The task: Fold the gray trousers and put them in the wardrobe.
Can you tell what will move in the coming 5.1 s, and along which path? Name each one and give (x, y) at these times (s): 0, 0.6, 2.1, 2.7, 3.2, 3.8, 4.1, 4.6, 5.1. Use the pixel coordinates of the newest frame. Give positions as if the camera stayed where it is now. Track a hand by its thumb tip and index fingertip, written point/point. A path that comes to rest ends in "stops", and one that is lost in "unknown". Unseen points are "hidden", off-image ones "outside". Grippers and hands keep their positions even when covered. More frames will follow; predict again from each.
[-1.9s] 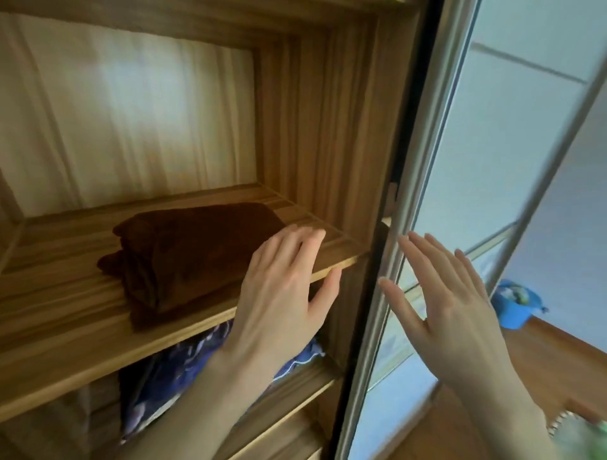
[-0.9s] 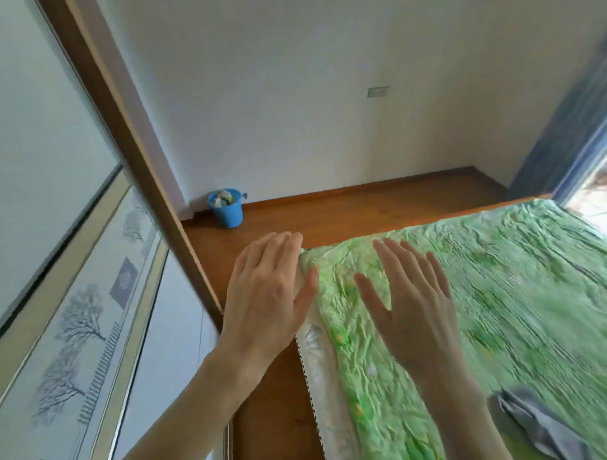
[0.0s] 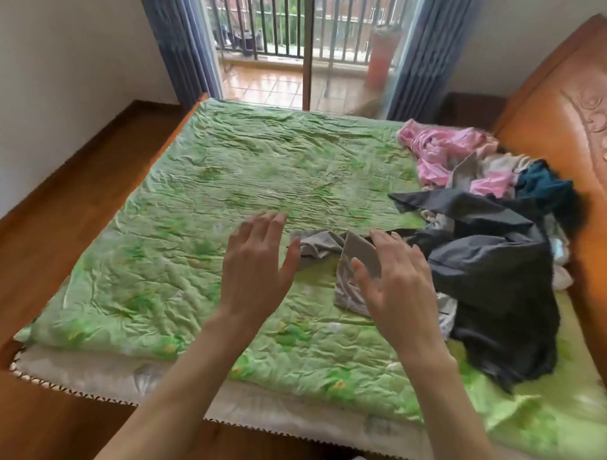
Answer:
gray trousers: (358, 270) (358, 270) (383, 270) (357, 247) (307, 181) (286, 116) (267, 63) (246, 49) (263, 106)
left hand: (294, 238)/(280, 216) (378, 259)/(370, 246) (341, 285)/(356, 281) (282, 244)/(289, 233) (234, 159)/(240, 158) (183, 28)/(176, 49) outside outside outside
right hand: (357, 262)/(374, 231) (419, 285)/(430, 263) (465, 307)/(456, 298) (444, 236)/(431, 227) (379, 150)/(383, 128) outside outside outside outside

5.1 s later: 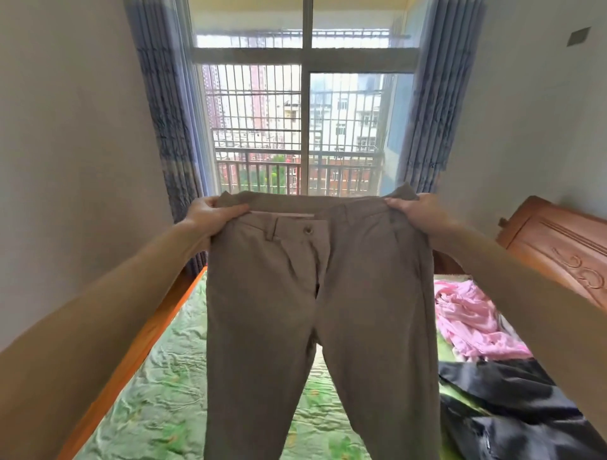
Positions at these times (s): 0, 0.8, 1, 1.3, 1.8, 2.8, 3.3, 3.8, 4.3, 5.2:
gray trousers: (321, 318) (330, 337) (329, 349) (338, 354) (329, 361) (328, 376) (339, 370) (344, 315) (342, 283) (356, 296)
left hand: (256, 206)/(240, 203) (240, 223)/(243, 240) (246, 245)/(238, 253) (261, 251)/(259, 261) (321, 274)/(341, 273) (333, 314)/(341, 312) (327, 292)/(331, 289) (320, 202)/(318, 169) (328, 166)/(323, 149) (318, 220)/(318, 213)
right hand: (382, 202)/(385, 211) (397, 236)/(400, 241) (399, 246)/(402, 251) (396, 248)/(392, 253) (349, 282)/(348, 257) (379, 288)/(400, 294) (386, 312)/(383, 270) (373, 219)/(385, 221) (388, 186)/(407, 183) (391, 217)/(393, 209)

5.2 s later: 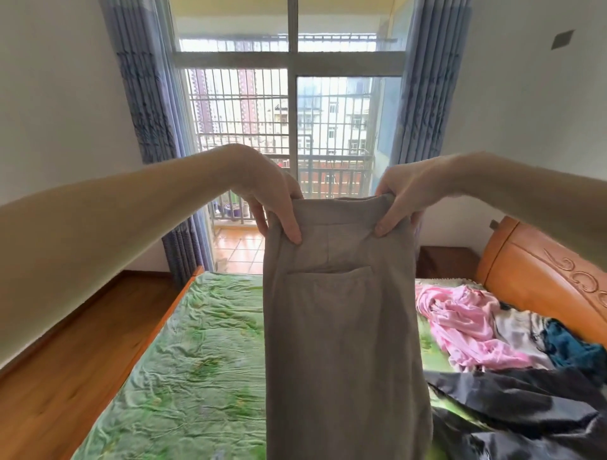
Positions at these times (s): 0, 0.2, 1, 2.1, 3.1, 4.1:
gray trousers: (341, 327) (330, 292) (332, 260) outside outside outside
left hand: (296, 241)/(298, 231) (294, 191)/(293, 181) (298, 236)/(301, 234) outside outside outside
right hand: (379, 235)/(380, 226) (362, 186)/(375, 182) (376, 228)/(372, 233) outside outside outside

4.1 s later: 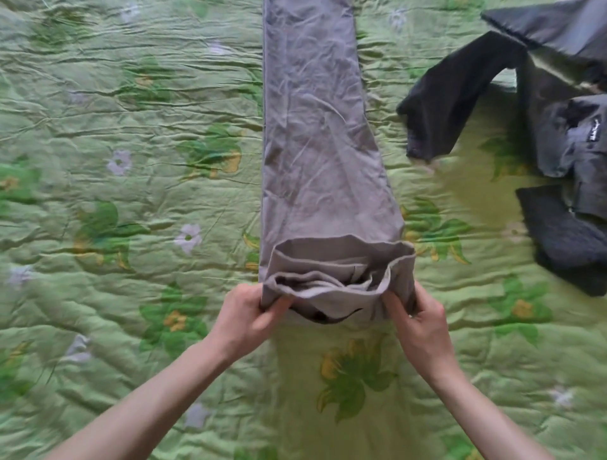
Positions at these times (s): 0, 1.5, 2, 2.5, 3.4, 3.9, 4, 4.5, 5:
gray trousers: (327, 190) (328, 175) (328, 218) (329, 214) (318, 196) (316, 183) (317, 182) (318, 190) (322, 217)
left hand: (286, 290)/(269, 305) (294, 300)/(302, 271) (293, 365)/(325, 326) (286, 301)/(279, 295) (274, 260)/(258, 228) (317, 298)/(305, 239) (311, 306)/(306, 241) (299, 285)/(301, 257) (295, 323)/(300, 290)
right hand: (386, 292)/(393, 306) (365, 317)/(354, 259) (392, 370)/(378, 327) (392, 303)/(405, 281) (369, 250)/(384, 220) (343, 266)/(354, 227) (342, 266)/(354, 227) (352, 310)/(351, 254) (389, 331)/(394, 282)

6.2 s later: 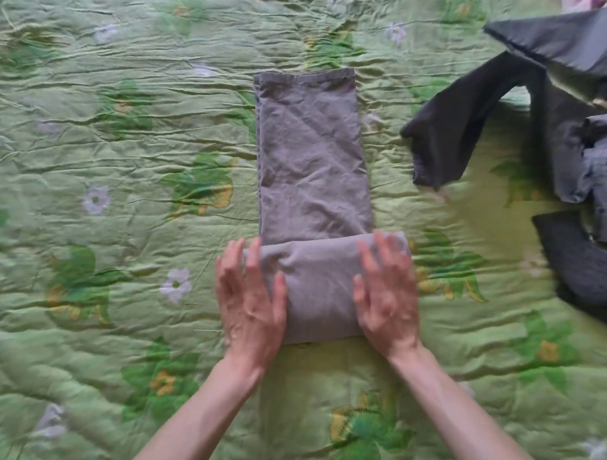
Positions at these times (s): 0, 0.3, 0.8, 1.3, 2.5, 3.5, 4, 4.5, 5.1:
gray trousers: (318, 232) (318, 224) (319, 225) (321, 243) (324, 270) (321, 261) (323, 268) (328, 308) (318, 277)
left hand: (278, 271)/(255, 241) (302, 288)/(290, 246) (302, 326)/(309, 271) (305, 352)/(310, 301) (282, 276)/(250, 254) (316, 325)/(303, 266) (305, 327)/(308, 297) (271, 299)/(257, 293) (298, 264)/(272, 269)
right hand: (361, 271)/(369, 240) (338, 281)/(354, 241) (337, 293)/(350, 249) (372, 346)/(360, 283) (383, 267)/(400, 262) (345, 292)/(351, 253) (374, 332)/(355, 275) (375, 289)/(400, 254) (353, 265)/(370, 228)

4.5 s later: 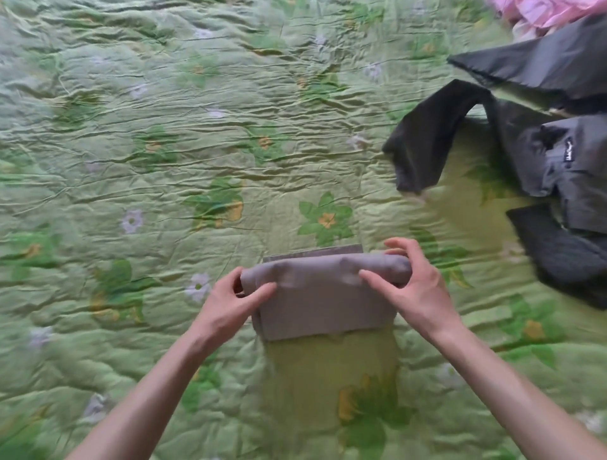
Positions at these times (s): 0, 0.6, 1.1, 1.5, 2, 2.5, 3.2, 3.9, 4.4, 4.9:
gray trousers: (325, 294) (318, 274) (326, 287) (315, 376) hidden hidden hidden hidden hidden hidden
left hand: (278, 289)/(266, 286) (299, 262)/(279, 270) (300, 282)/(285, 258) (236, 420)/(222, 293) unknown
right hand: (364, 275)/(383, 245) (348, 262)/(361, 230) (376, 253)/(373, 238) (421, 314)/(378, 284) unknown

